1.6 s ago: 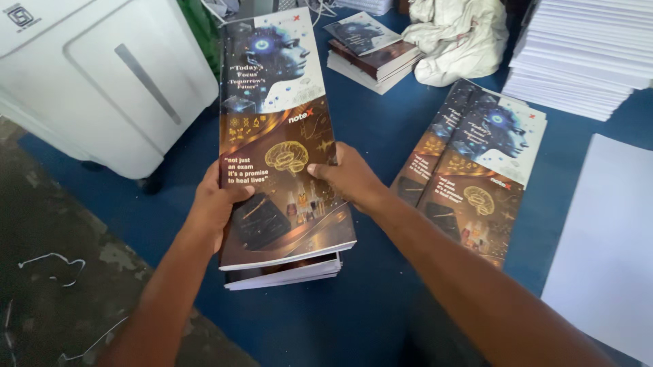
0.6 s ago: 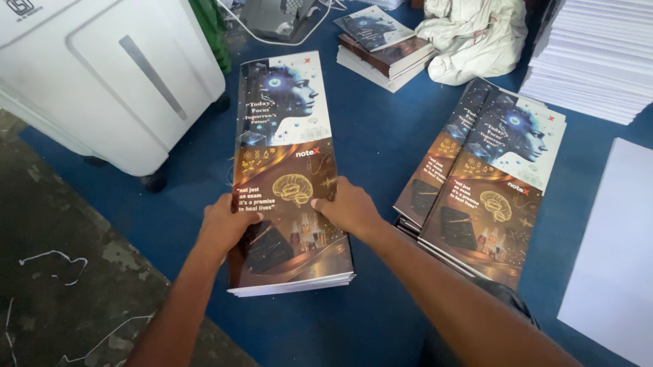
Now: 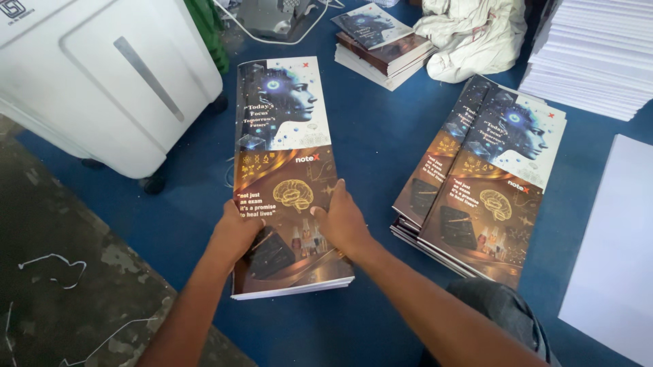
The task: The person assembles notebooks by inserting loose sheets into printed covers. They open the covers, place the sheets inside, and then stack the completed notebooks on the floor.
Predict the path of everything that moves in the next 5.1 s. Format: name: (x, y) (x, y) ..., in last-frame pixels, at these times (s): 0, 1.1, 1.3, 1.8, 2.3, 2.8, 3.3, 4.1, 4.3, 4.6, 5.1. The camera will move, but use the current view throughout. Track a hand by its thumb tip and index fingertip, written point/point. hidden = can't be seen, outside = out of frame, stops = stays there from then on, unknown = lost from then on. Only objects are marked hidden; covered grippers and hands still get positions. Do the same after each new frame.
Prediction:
white index sheet: (615, 247) (615, 247) (615, 247) (615, 247) (615, 247) outside outside outside outside outside outside
left hand: (260, 220)/(237, 203) (481, 174)/(486, 110) (537, 172)/(577, 124) (627, 246)/(615, 214) (620, 298)/(584, 277) (613, 298)/(593, 296) (630, 302)/(594, 283) outside/(630, 298) (627, 301)/(611, 286) (617, 308)/(600, 277) (618, 310)/(601, 281)
right hand: (312, 209)/(344, 179) (483, 181)/(492, 157) (541, 198)/(551, 173) outside outside (629, 359)/(633, 336) outside outside outside outside outside

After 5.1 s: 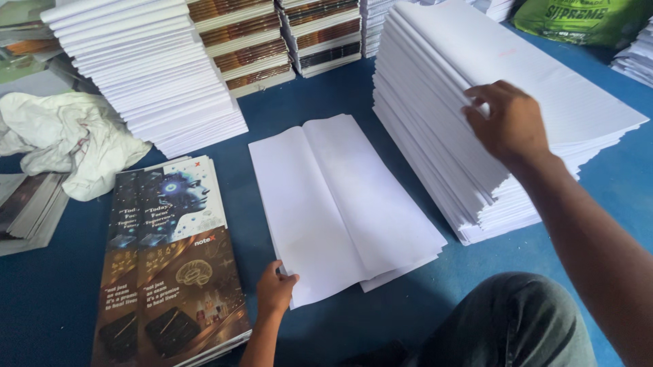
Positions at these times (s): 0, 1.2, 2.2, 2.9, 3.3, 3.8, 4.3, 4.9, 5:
white index sheet: (333, 204) (332, 205) (330, 204) (331, 203) (330, 201) (327, 202) (313, 211) (337, 198) (349, 200)
folded bundle of ruled sheets: (507, 71) (505, 71) (490, 81) (489, 86) (483, 86) (430, 107) (360, 169) (369, 186) (376, 188)
left hand: (297, 276)/(282, 263) (298, 277)/(283, 263) (298, 276)/(284, 263) (288, 271)/(281, 264) (282, 268)/(281, 264) (266, 261)/(267, 253) (264, 258)/(263, 234) (360, 239)/(355, 225) (334, 225)/(331, 223)
right hand: (465, 111)/(468, 96) (485, 113)/(499, 106) (504, 99)/(549, 100) (515, 94)/(531, 94) (507, 85)/(516, 85) (457, 105)/(461, 83) (382, 167)/(383, 151) (375, 190)/(373, 174) (378, 196)/(376, 182)

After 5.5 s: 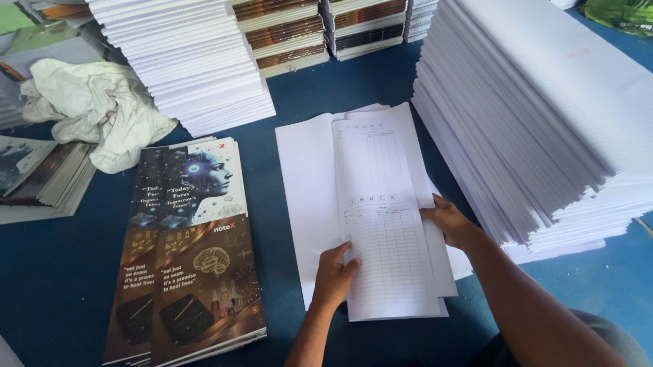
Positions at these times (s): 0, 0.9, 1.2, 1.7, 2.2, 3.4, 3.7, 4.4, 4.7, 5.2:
white index sheet: (382, 212) (382, 210) (361, 209) (353, 207) (350, 205) (348, 206) (348, 205) (350, 199) (350, 202) (348, 204)
folded bundle of ruled sheets: (410, 206) (390, 210) (366, 208) (357, 207) (354, 205) (350, 206) (351, 205) (353, 199) (353, 201) (351, 204)
left hand: (358, 259)/(348, 244) (332, 235)/(342, 243) (319, 224)/(316, 217) (305, 220)/(315, 216) (304, 219)/(317, 216) (301, 219)/(315, 219) (301, 219)/(314, 220) (302, 222)/(315, 220) (301, 225)/(309, 224) (295, 221)/(311, 216)
right hand: (413, 211)/(415, 201) (409, 195)/(407, 194) (386, 200)/(384, 196) (383, 205)/(375, 200) (381, 209)/(373, 202) (380, 211)/(368, 203) (382, 210)/(375, 202) (381, 207)/(374, 196) (383, 204)/(376, 200) (382, 206)/(373, 202)

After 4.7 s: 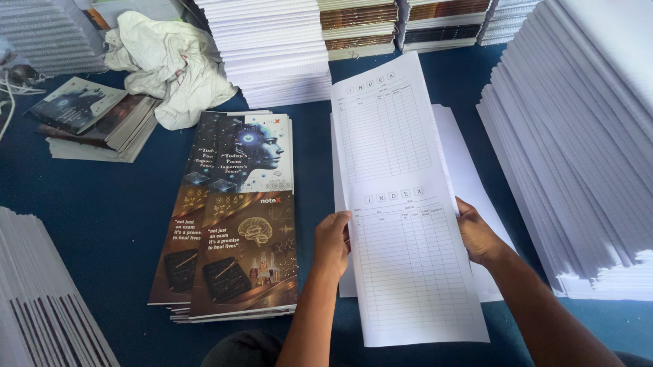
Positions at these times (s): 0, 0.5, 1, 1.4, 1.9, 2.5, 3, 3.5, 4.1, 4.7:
white index sheet: (401, 200) (399, 202) (399, 204) (398, 205) (397, 206) (395, 202) (401, 205) (400, 211) (406, 234) (408, 220)
folded bundle of ruled sheets: (404, 200) (402, 202) (402, 204) (401, 205) (400, 206) (398, 202) (404, 205) (401, 211) (407, 234) (409, 220)
left hand: (348, 214)/(354, 215) (343, 209)/(357, 208) (345, 211)/(357, 209) (347, 210)/(358, 211) (363, 212)/(365, 213) (364, 212)/(366, 207) (367, 214)/(371, 209) (372, 218)/(373, 213) (376, 250)/(376, 252) (373, 233)/(373, 230)
right hand: (436, 208)/(427, 203) (435, 210)/(424, 205) (433, 214)/(421, 204) (434, 213)/(420, 206) (429, 219)/(417, 205) (435, 201)/(420, 196) (450, 193)/(426, 200) (420, 209)/(429, 200) (423, 225)/(428, 225) (419, 222)/(425, 215)

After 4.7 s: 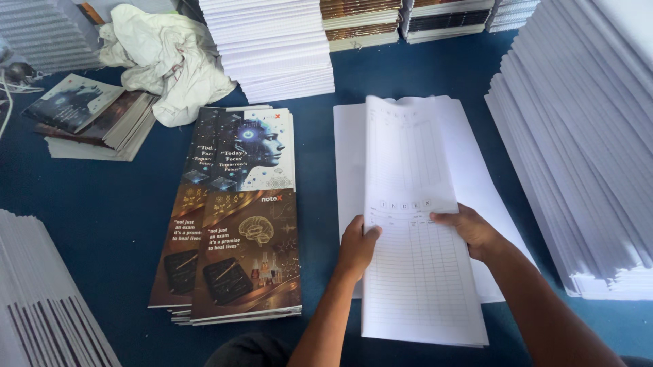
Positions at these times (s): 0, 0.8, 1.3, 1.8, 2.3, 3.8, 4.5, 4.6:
white index sheet: (414, 214) (428, 189) (424, 204) (381, 227) (375, 233) (379, 220) (376, 226) (375, 225)
folded bundle of ruled sheets: (415, 214) (429, 189) (428, 204) (374, 227) (365, 230) (359, 226) (366, 229) (367, 227)
left hand: (379, 228)/(378, 224) (391, 227)/(379, 212) (408, 221)/(400, 211) (362, 199)/(372, 199) (356, 198)/(358, 196) (359, 208)/(356, 200) (368, 214)/(361, 193) (369, 207)/(367, 193)
right hand: (426, 216)/(431, 208) (443, 196)/(446, 182) (431, 202)/(433, 193) (363, 219)/(367, 204) (376, 154)/(365, 181) (353, 128)/(357, 131) (358, 200)/(373, 190) (358, 199)/(370, 195)

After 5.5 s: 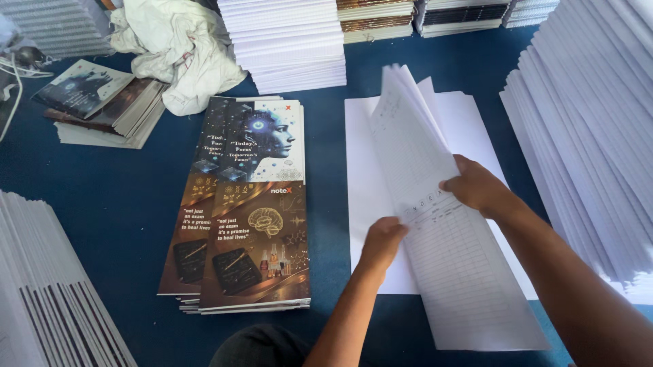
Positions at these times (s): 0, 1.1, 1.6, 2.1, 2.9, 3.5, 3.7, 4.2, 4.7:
white index sheet: (439, 212) (430, 221) (426, 222) (432, 210) (438, 213) (444, 209) (448, 211) (463, 205) (486, 195)
folded bundle of ruled sheets: (442, 210) (431, 221) (427, 222) (433, 210) (439, 213) (445, 209) (449, 211) (464, 205) (487, 195)
printed noteX cover: (258, 196) (258, 196) (258, 196) (258, 196) (265, 191) (294, 181) (325, 179) (365, 197) (357, 195)
left hand: (405, 228)/(406, 227) (382, 231)/(388, 240) (382, 232)/(387, 237) (341, 214)/(328, 204) (317, 230)/(294, 204) (335, 201)/(331, 206) (361, 203)/(355, 201) (396, 219)/(393, 224) (394, 224)/(391, 221)
right hand: (441, 184)/(445, 165) (442, 211)/(446, 220) (440, 213)/(448, 204) (448, 204)/(455, 195) (457, 206)/(464, 199) (460, 201)/(464, 194) (467, 202)/(470, 195) (483, 197)/(489, 189) (506, 187)/(515, 176)

